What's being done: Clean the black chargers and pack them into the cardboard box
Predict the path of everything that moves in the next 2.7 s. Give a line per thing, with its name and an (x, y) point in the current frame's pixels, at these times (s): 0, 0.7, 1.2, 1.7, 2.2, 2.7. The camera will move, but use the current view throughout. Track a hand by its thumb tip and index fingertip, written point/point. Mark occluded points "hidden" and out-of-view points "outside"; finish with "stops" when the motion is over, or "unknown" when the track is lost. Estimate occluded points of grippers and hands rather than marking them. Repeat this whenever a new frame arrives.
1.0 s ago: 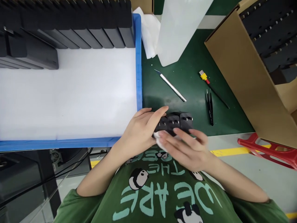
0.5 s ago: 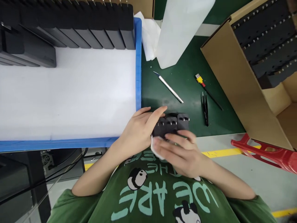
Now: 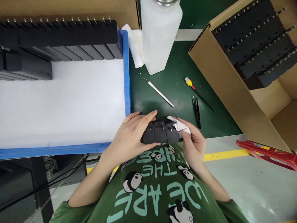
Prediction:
white cleaning wipe: (180, 126) (173, 76) outside outside outside (197, 130)
left hand: (159, 141)/(158, 113) (176, 149)/(172, 117) (133, 142)/(113, 119) (130, 146)/(105, 124) (141, 164)/(140, 156) (168, 146)/(169, 118)

